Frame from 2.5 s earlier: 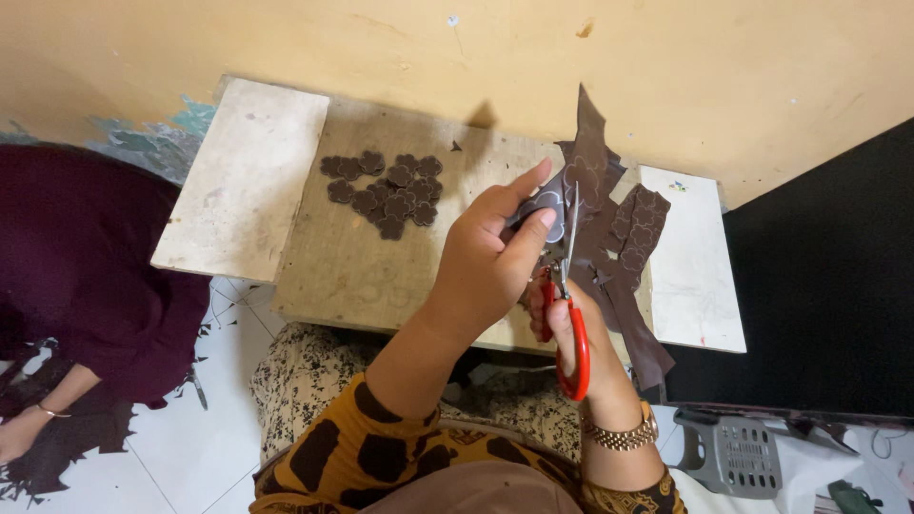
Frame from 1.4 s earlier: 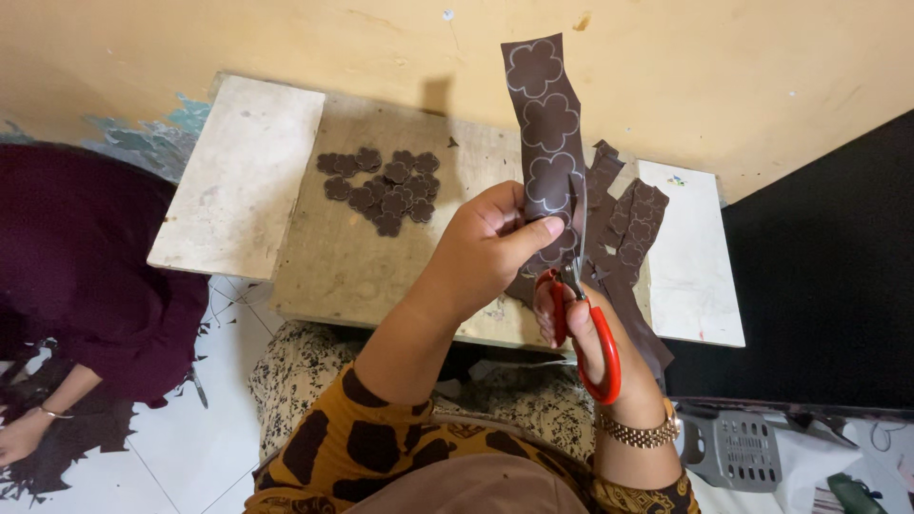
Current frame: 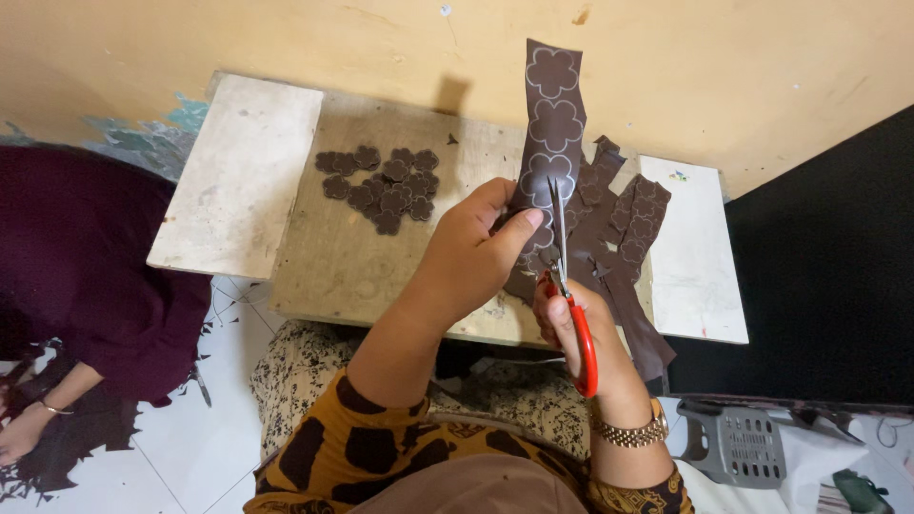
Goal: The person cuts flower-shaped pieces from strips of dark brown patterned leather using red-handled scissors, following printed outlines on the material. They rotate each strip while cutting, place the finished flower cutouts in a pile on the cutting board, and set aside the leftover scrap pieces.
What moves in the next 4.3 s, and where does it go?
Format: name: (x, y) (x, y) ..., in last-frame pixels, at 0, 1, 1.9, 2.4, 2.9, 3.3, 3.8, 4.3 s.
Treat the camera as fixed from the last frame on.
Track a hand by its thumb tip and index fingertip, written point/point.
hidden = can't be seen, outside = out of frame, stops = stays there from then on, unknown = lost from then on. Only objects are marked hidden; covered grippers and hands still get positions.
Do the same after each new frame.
brown leather strip with flower outlines: (551, 150) (615, 153) (606, 170) (597, 189) (592, 200) (591, 201) (606, 218) (602, 210)
left hand: (537, 216)/(541, 210) (564, 212)/(566, 220) (550, 209)/(551, 220) (546, 210)/(542, 218) (545, 217)/(549, 215) (539, 215)/(542, 222) (544, 219)/(550, 223) (541, 212)/(542, 223)
right hand: (557, 300)/(543, 319) (566, 292)/(526, 292) (562, 293)/(541, 310) (561, 298)/(540, 316) stops

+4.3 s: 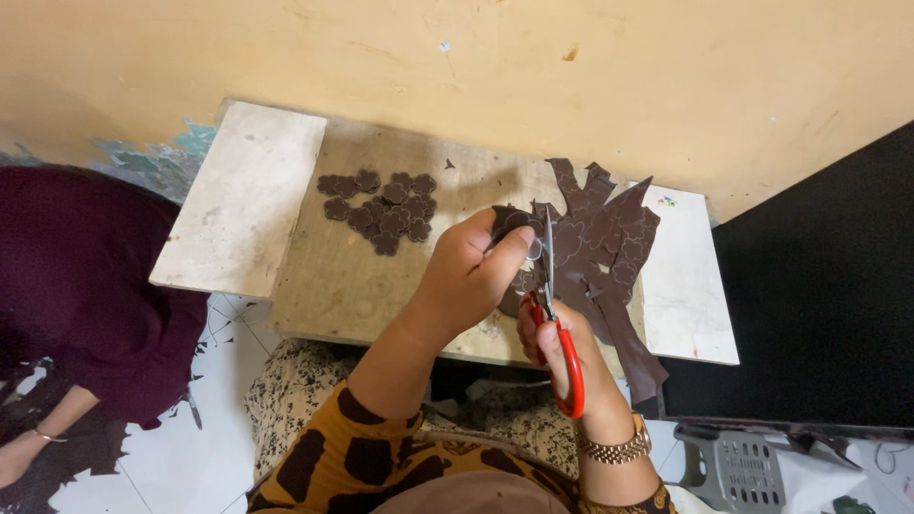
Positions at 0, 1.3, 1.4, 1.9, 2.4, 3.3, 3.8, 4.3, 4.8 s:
red-handled scissors: (550, 314) (550, 308) (550, 308) (550, 309) (554, 314) (553, 309) (543, 310) (538, 303) (536, 300)
brown leather strip with flower outlines: (586, 231) (585, 217) (582, 217) (582, 219) (593, 231) (594, 231) (563, 265) stops
left hand: (526, 234)/(528, 245) (535, 232)/(543, 240) (534, 231)/(541, 237) (537, 237)/(543, 233) (534, 244)/(541, 239) (533, 244)/(540, 252) (518, 242)/(542, 231) (515, 235)/(521, 234) (513, 233)/(516, 239)
right hand: (549, 326)/(527, 338) (542, 318)/(522, 334) (542, 319)/(526, 337) (543, 318)/(524, 336) (549, 323)/(532, 340) (549, 320)/(527, 332) (537, 324)/(524, 346) (536, 313)/(509, 330) (534, 310)/(510, 328)

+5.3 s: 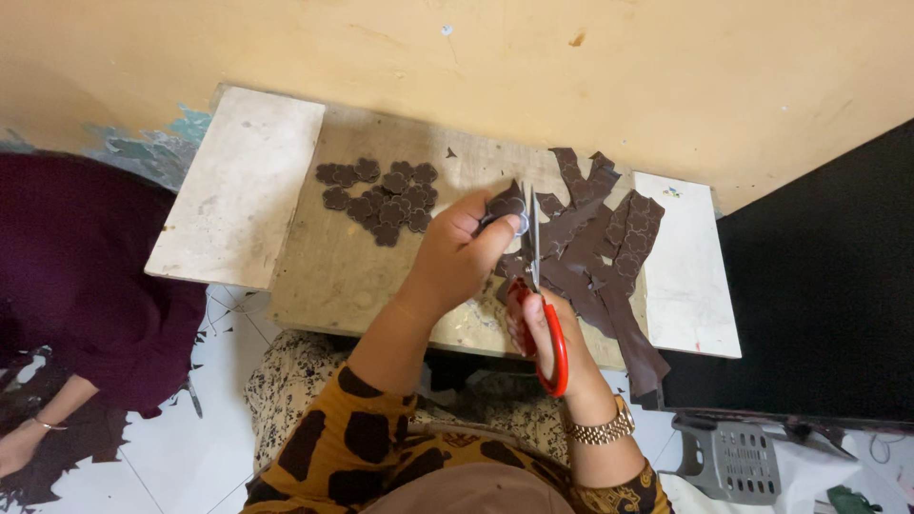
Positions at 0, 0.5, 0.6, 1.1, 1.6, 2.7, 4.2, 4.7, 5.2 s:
red-handled scissors: (537, 291) (521, 280) (525, 282) (537, 291) (538, 295) (547, 285) (549, 304) (548, 304) (554, 294)
brown leather flower cutout: (507, 210) (498, 204) (501, 206) (512, 211) (512, 213) (514, 210) (518, 232) (518, 235) (523, 225)
left hand: (514, 223)/(518, 221) (498, 207)/(498, 206) (499, 211)/(499, 211) (517, 221)/(514, 219) (520, 218)/(521, 216) (521, 223)/(523, 219) (530, 231)/(528, 235) (526, 238)/(525, 238) (534, 231)/(536, 229)
right hand: (532, 298)/(521, 326) (519, 281)/(513, 316) (520, 285)/(513, 316) (531, 298)/(521, 320) (531, 304)/(518, 324) (544, 288)/(524, 315) (547, 315)/(528, 338) (554, 320)/(517, 328) (550, 307)/(520, 313)

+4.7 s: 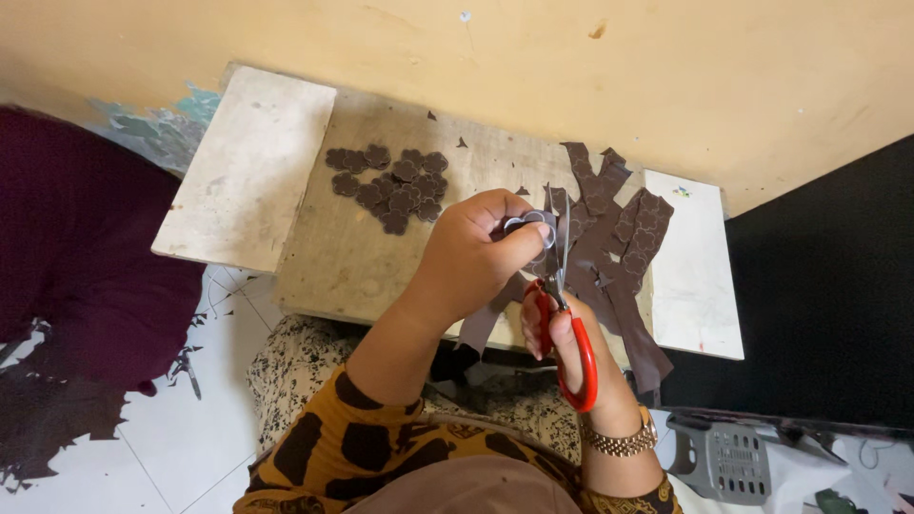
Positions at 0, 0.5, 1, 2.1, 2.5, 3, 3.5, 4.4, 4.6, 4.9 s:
brown leather flower cutout: (531, 230) (538, 220) (544, 216) (532, 218) (530, 220) (543, 218) (541, 200) (526, 203) stops
left hand: (540, 233)/(539, 232) (549, 227)/(550, 224) (554, 222)/(551, 221) (543, 222)/(541, 229) (543, 224)/(541, 230) (550, 228)/(550, 230) (548, 217)/(548, 221) (529, 222)/(540, 219) stops
right hand: (566, 316)/(525, 323) (561, 303)/(528, 308) (568, 308)/(527, 312) (558, 313)/(518, 302) (558, 316)/(536, 326) (560, 309)/(537, 321) (558, 301)/(526, 300) (545, 303)/(524, 316) stops

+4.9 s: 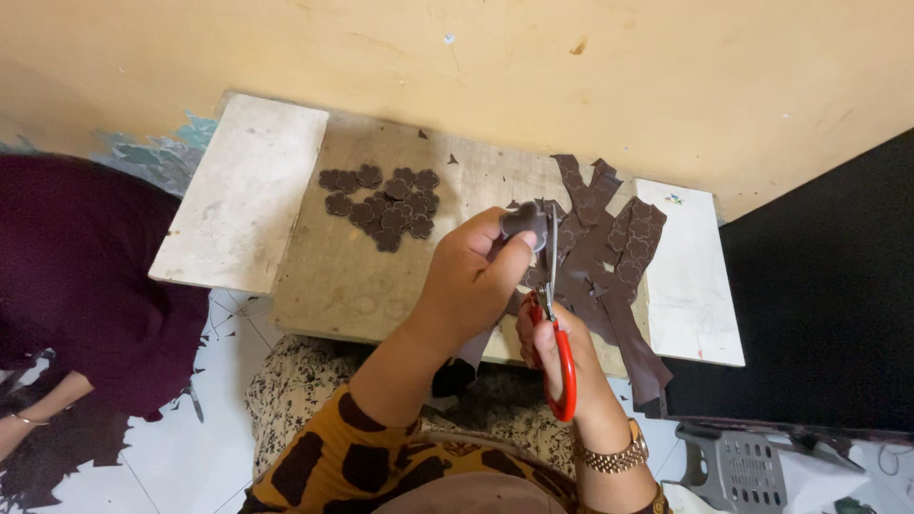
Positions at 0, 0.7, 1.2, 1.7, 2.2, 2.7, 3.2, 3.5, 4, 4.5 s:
brown leather flower cutout: (524, 226) (521, 232) (514, 231) (523, 240) (529, 253) (537, 252) (523, 247) (510, 243) (503, 247) (496, 236)
left hand: (526, 242)/(536, 240) (522, 247)/(530, 251) (517, 244)/(529, 241) (532, 249)/(531, 240) (536, 256)/(532, 254) (543, 250)/(541, 251) (528, 247)/(526, 244) (521, 239)/(526, 236) (521, 244)/(522, 248) (514, 238)/(515, 239)

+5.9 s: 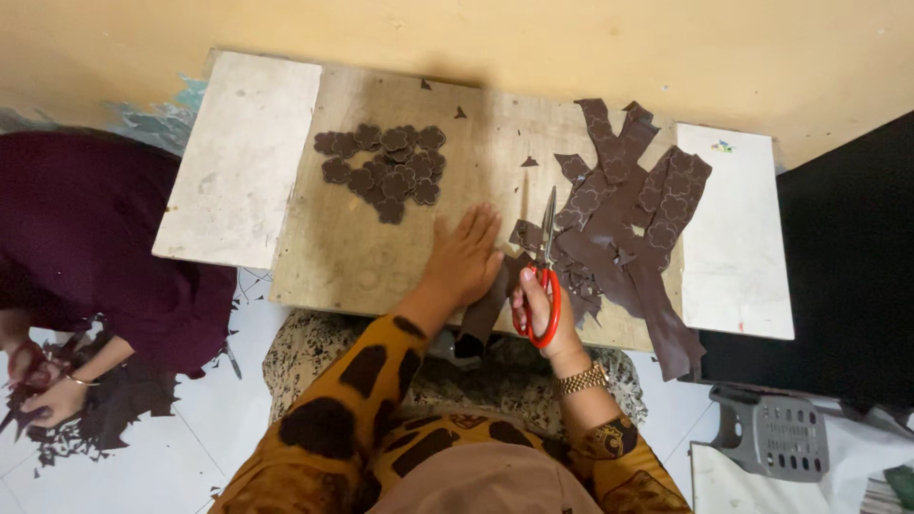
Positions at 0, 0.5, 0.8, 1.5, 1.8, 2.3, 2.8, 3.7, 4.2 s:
red-handled scissors: (543, 268) (552, 269) (554, 261) (690, 159) (863, 65) (665, 164) (593, 237) (570, 240) (571, 243)
brown leather strip with flower outlines: (486, 307) (486, 307) (500, 294) (549, 204) hidden (442, 104) (409, 146) (347, 171) (332, 167)
left hand: (503, 252)/(498, 210) (522, 246)/(504, 194) (488, 340)/(506, 279) (508, 199)/(518, 183) (609, 85)/(623, 70) (552, 131)/(559, 131) (552, 139)/(555, 150) (543, 163)/(542, 171) (545, 158)/(545, 151)
right hand: (527, 271)/(519, 300) (536, 267)/(528, 292) (541, 261)/(531, 285) (615, 155)/(620, 167) (686, 54)/(719, 77) (580, 180)/(598, 195) (558, 266)/(540, 257) (508, 280)/(530, 253) (548, 282)/(524, 255)

